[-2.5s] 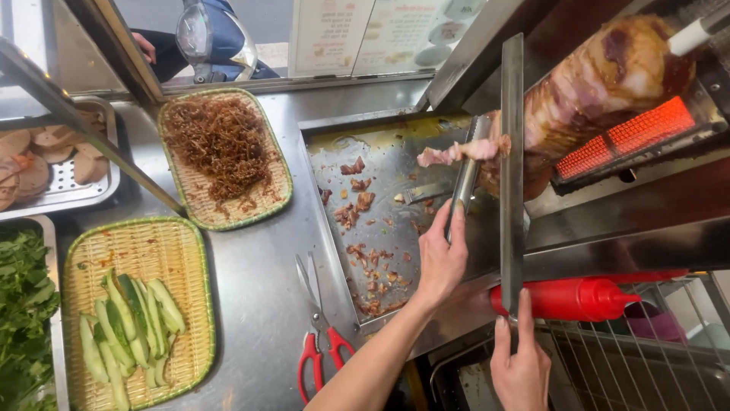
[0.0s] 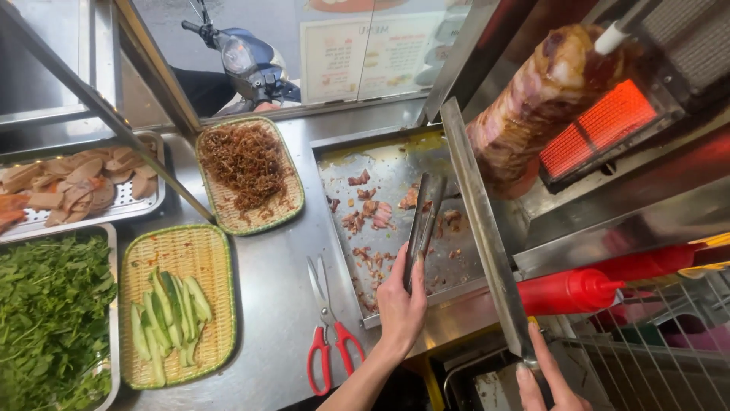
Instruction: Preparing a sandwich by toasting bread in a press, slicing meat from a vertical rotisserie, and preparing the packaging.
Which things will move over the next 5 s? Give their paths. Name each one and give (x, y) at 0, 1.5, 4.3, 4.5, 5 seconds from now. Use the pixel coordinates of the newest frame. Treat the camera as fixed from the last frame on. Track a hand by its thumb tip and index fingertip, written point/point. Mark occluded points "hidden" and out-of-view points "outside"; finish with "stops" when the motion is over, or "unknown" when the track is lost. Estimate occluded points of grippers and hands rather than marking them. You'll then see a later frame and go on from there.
long carving knife: (488, 234) (515, 89) (518, 223) (600, 140) (568, 62)
metal tongs: (423, 226) (472, 142) (429, 186) (467, 168) (481, 133)
left hand: (419, 262)/(414, 239) (454, 182)/(456, 164) (424, 227)/(414, 201) (453, 208)/(449, 189) (469, 172)/(467, 158)
right hand: (530, 358)/(543, 319) (506, 194)/(533, 152) (555, 360)/(576, 319) (573, 312)/(617, 267) (553, 199)/(592, 149)

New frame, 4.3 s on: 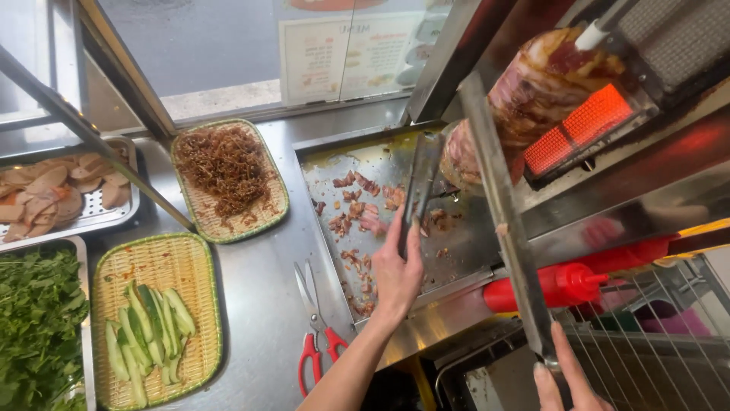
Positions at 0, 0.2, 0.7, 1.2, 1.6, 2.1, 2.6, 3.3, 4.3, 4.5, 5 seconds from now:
long carving knife: (506, 223) (583, 139) (553, 63) (528, 72) (512, 95) (500, 153) (471, 122) (492, 232) (587, 127) (576, 116) (573, 106)
metal tongs: (419, 188) (456, 169) (468, 135) (466, 132) (463, 130) (447, 167) (432, 173) (420, 188) (426, 179) (454, 158) (458, 147)
left hand: (415, 230)/(404, 204) (444, 210)/(438, 191) (459, 174)/(455, 159) (452, 172)/(455, 158) (450, 173)/(452, 156) (436, 198)/(437, 184) (424, 210)/(424, 194) (414, 215)/(411, 199) (422, 218)/(408, 193) (442, 204)/(423, 172) (441, 185)/(436, 167)
right hand: (548, 356)/(566, 314) (564, 309)/(603, 263) (541, 199)/(577, 149) (513, 186)/(542, 141) (501, 215)/(531, 175) (494, 275)/(520, 239) (479, 236)/(498, 199) (530, 348)/(545, 296) (564, 295)/(608, 249) (558, 278)/(595, 234) (551, 266)/(587, 223)

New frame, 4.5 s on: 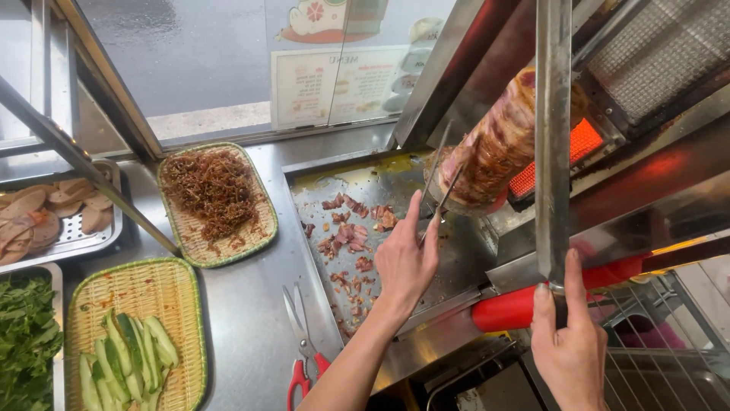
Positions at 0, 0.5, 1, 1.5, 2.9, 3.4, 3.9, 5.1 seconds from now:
long carving knife: (553, 143) (550, 133) (526, 104) (500, 152) (474, 230) (481, 276) (468, 250) (510, 116)
metal tongs: (443, 180) (446, 171) (453, 166) (449, 170) (409, 200) (382, 209) (386, 238) (451, 171)
left hand: (431, 225)/(413, 194) (431, 207)/(425, 189) (437, 206)/(437, 191) (437, 206)/(437, 190) (404, 233)/(400, 217) (381, 248)/(370, 224) (382, 274)/(371, 251) (440, 209)/(442, 193)
right hand: (544, 296)/(576, 252) (537, 284)/(568, 242) (513, 226)/(543, 184) (492, 278)/(519, 243) (520, 355)/(532, 304) outside/(556, 373) (526, 382)/(538, 336) (503, 230)/(529, 191)

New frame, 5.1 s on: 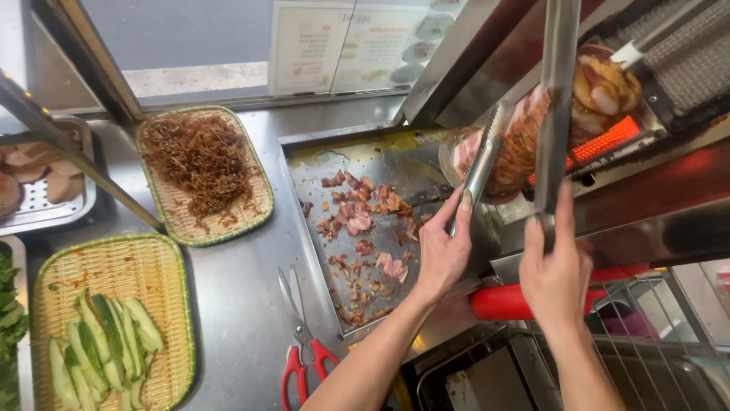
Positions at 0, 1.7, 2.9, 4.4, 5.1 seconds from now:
long carving knife: (557, 103) (504, 245) hidden (535, 106) (495, 145)
metal tongs: (481, 160) (426, 189) (464, 193) (474, 160) (454, 190)
left hand: (467, 202)/(467, 183) (420, 223)/(416, 205) (446, 234)/(442, 210) (462, 207)/(458, 187) (444, 224)/(439, 203)
right hand: (535, 229)/(568, 188) (546, 383)/(566, 330) unknown

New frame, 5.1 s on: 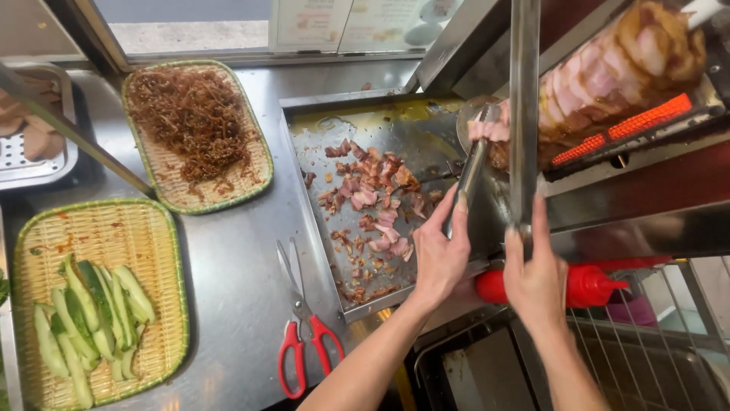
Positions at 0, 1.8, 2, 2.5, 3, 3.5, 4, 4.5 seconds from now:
long carving knife: (524, 114) (602, 190) (642, 139) (645, 91) (611, 40) (559, 95) (574, 62) (521, 120)
metal tongs: (473, 163) (490, 169) (489, 156) (544, 103) (532, 104) (479, 127) (488, 146) (458, 163)
left hand: (459, 201)/(454, 177) (467, 211)/(461, 184) (468, 196)/(462, 173) (515, 156)/(503, 132) (501, 153)/(501, 132) (466, 172)/(463, 149) (468, 189)/(466, 168) (452, 194)/(453, 172)
right hand: (512, 246)/(542, 205) (619, 385)/(646, 331) (624, 343)/(665, 293) (597, 284)/(643, 235) (566, 188)/(614, 137) (536, 245)/(575, 203) (549, 191)/(591, 142) (515, 262)/(546, 221)

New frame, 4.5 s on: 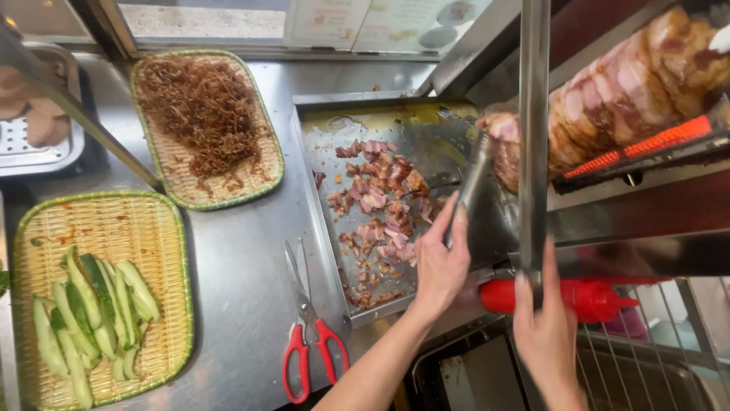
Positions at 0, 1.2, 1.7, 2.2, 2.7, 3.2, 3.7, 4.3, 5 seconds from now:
long carving knife: (534, 143) (522, 221) (557, 191) (602, 154) (659, 106) (621, 75) (562, 143) (523, 132) (508, 220)
metal tongs: (471, 183) (460, 177) (465, 169) (500, 179) (531, 143) (522, 145) (501, 164) (468, 188) (440, 210)
left hand: (465, 213)/(464, 191) (447, 212)/(439, 191) (454, 209)/(450, 189) (479, 225)/(469, 197) (509, 192)/(498, 169) (498, 190)/(497, 172) (484, 202)/(478, 176) (458, 223)/(454, 198) (436, 232)/(430, 217)
right hand: (523, 283)/(553, 244) (535, 353)/(561, 303) unknown

